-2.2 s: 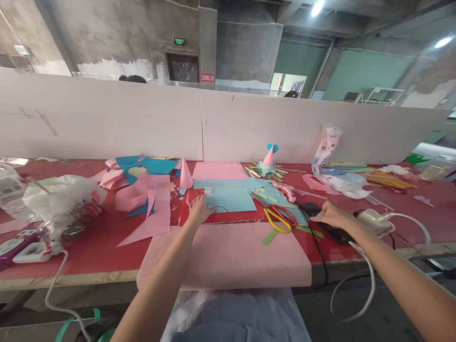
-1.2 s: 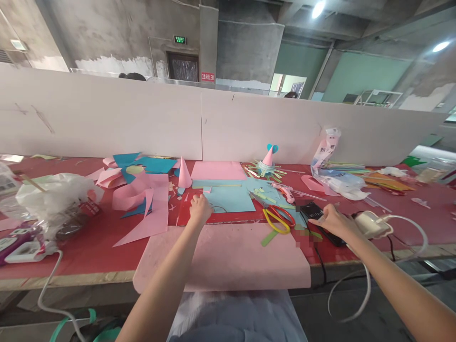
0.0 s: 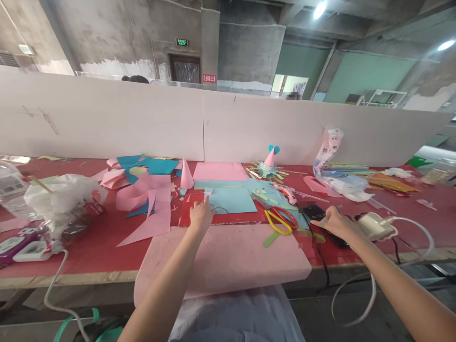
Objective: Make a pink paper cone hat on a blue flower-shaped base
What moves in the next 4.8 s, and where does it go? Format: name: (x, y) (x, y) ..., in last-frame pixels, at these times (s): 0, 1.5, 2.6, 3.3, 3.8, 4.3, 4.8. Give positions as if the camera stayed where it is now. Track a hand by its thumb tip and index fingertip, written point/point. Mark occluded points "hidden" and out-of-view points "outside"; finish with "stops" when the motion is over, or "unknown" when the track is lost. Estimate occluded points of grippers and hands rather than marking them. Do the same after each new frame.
left hand: (214, 211)/(209, 197) (224, 234)/(225, 224) (211, 207)/(213, 208) (188, 196)/(190, 187) (210, 209)/(212, 201) stops
right hand: (313, 219)/(328, 217) (230, 190)/(226, 197) (236, 192)/(232, 197) (243, 190)/(237, 188) (228, 196)/(229, 204) (223, 200)/(229, 208) (224, 201)/(230, 208)

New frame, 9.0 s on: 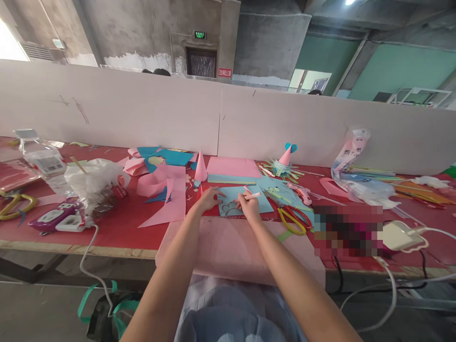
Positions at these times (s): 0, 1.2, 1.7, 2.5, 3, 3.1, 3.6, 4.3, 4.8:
right hand: (239, 194)/(243, 201) (242, 194)/(244, 201) (243, 195)/(245, 202) (244, 195)/(245, 201) (246, 195)/(248, 201) stops

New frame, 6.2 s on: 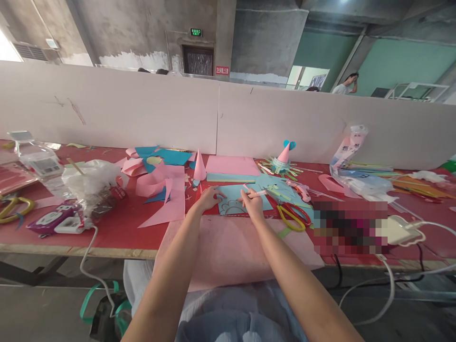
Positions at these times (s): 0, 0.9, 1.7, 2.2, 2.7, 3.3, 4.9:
light blue paper sheet with flower drawing: (244, 199) (244, 199) (244, 199) (242, 199) (239, 199) (232, 177) (229, 195)
pink marker pen: (255, 195) (255, 193) (265, 196) (265, 195) (265, 195) (263, 196) (252, 198)
left hand: (223, 201)/(226, 197) (221, 200)/(226, 197) (225, 196)/(219, 185) (224, 192)/(219, 180) (222, 190)/(218, 184) (211, 183)/(210, 178) unknown
right hand: (243, 191)/(247, 200) (246, 196)/(249, 200) (257, 188)/(257, 193) (257, 188)/(258, 193) (259, 187)/(258, 193) (263, 186)/(259, 187) (242, 193)/(248, 195)

